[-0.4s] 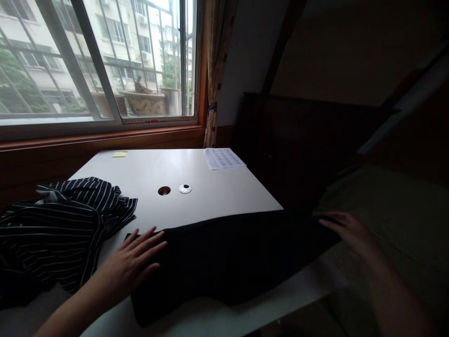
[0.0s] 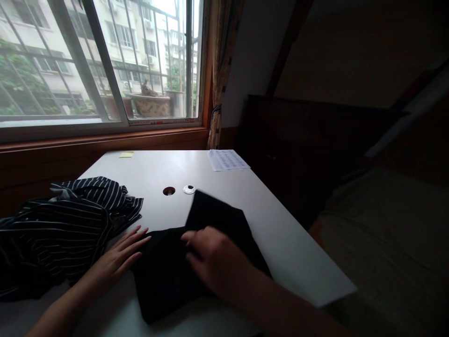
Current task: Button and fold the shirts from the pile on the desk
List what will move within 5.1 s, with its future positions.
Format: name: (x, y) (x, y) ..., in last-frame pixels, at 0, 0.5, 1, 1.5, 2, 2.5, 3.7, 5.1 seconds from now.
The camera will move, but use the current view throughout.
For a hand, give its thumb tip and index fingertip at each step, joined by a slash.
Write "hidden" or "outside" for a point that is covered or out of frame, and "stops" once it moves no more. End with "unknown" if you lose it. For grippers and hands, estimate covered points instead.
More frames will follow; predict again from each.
black garment: (203, 253) (196, 266) (214, 255) (214, 252) (217, 253) (205, 262) (207, 265) (248, 256)
left hand: (140, 253)/(151, 237) (139, 252)/(150, 236) (139, 247)/(146, 233) (185, 226)/(185, 222) (191, 217)/(184, 220) (159, 230)/(159, 225) (175, 266)/(183, 239) (216, 226)/(214, 208)
right hand: (195, 256)/(186, 238) (241, 246)/(240, 226) (256, 223)/(251, 213) (219, 309)/(212, 290) (231, 289)/(222, 284) outside/(180, 330) (258, 260)/(253, 241) (220, 215)/(218, 203)

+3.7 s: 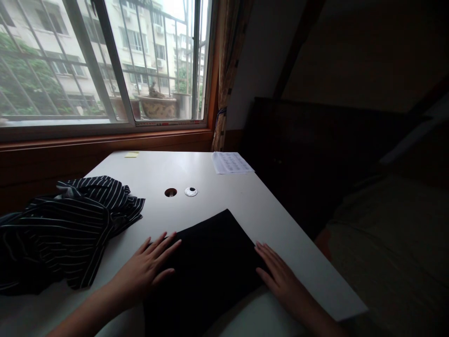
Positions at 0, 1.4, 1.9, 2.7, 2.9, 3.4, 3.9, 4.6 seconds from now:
black garment: (205, 271) (250, 262) (251, 261) (251, 253) (265, 238) (268, 236) (273, 232) (283, 227)
left hand: (172, 270)/(182, 243) (215, 230)/(215, 212) (208, 226)/(206, 209) (201, 222)/(197, 206) unknown
right hand: (258, 269)/(254, 249) (220, 219)/(220, 207) (240, 206)/(242, 196) (232, 241)/(233, 221) (250, 224)/(251, 209) (246, 227)/(245, 212) (252, 236)/(247, 223) (257, 238)/(252, 222)

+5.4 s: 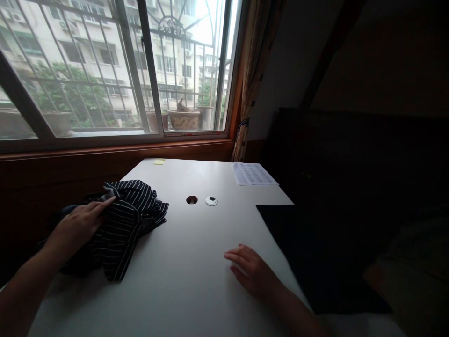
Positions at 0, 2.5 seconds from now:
black shirt with white stripes: (119, 225) (204, 262)
left hand: (106, 215)/(113, 203) (131, 245)/(132, 236)
right hand: (236, 266)/(225, 258) (264, 217)/(262, 213)

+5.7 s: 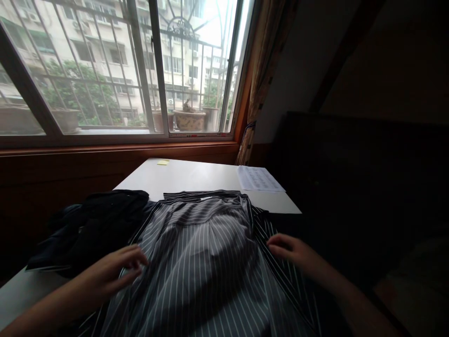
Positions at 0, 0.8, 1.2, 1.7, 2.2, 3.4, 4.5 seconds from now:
black shirt with white stripes: (203, 267) (204, 264) (200, 265) (200, 263) (205, 266) (208, 266) (213, 262)
left hand: (137, 274)/(141, 271) (174, 242)/(182, 231) (151, 212)/(150, 203) (162, 206)/(160, 198) (200, 238)/(209, 231) (199, 226)/(202, 228) (216, 225)/(217, 226)
right hand: (270, 245)/(267, 247) (249, 238)/(248, 230) (249, 209)/(252, 213) (248, 201)/(245, 202) (218, 226)/(215, 221) (225, 219)/(224, 220) (224, 219)/(222, 221)

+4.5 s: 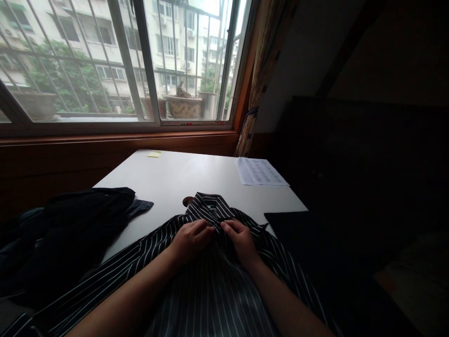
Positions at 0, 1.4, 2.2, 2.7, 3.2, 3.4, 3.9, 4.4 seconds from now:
left hand: (213, 232)/(214, 232) (212, 235)/(211, 236) (211, 235)/(212, 235) (211, 236)/(213, 236) (209, 236)/(208, 237) (208, 237)/(209, 237) (198, 217)/(211, 213) (196, 213)/(208, 212)
right hand: (222, 224)/(220, 226) (219, 230)/(215, 232) (216, 231)/(214, 229) (218, 236)/(213, 233) (216, 241)/(212, 241) (222, 234)/(222, 241) (228, 223)/(229, 214) (232, 225)/(228, 224)

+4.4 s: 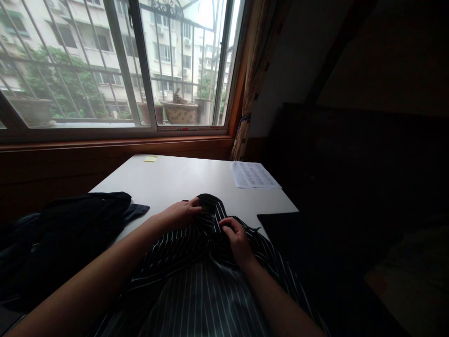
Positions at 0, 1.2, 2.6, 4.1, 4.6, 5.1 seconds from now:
black shirt with white stripes: (202, 281) (201, 286) (192, 297) (193, 305) stops
left hand: (190, 216)/(202, 215) (185, 215)/(187, 210) (172, 215)/(174, 218) (167, 223)/(166, 212) (170, 227)/(166, 215) (171, 216)/(170, 210)
right hand: (225, 226)/(220, 225) (214, 215)/(222, 203) (208, 212)/(206, 213) (218, 231)/(214, 224) (217, 217)/(215, 208) unknown

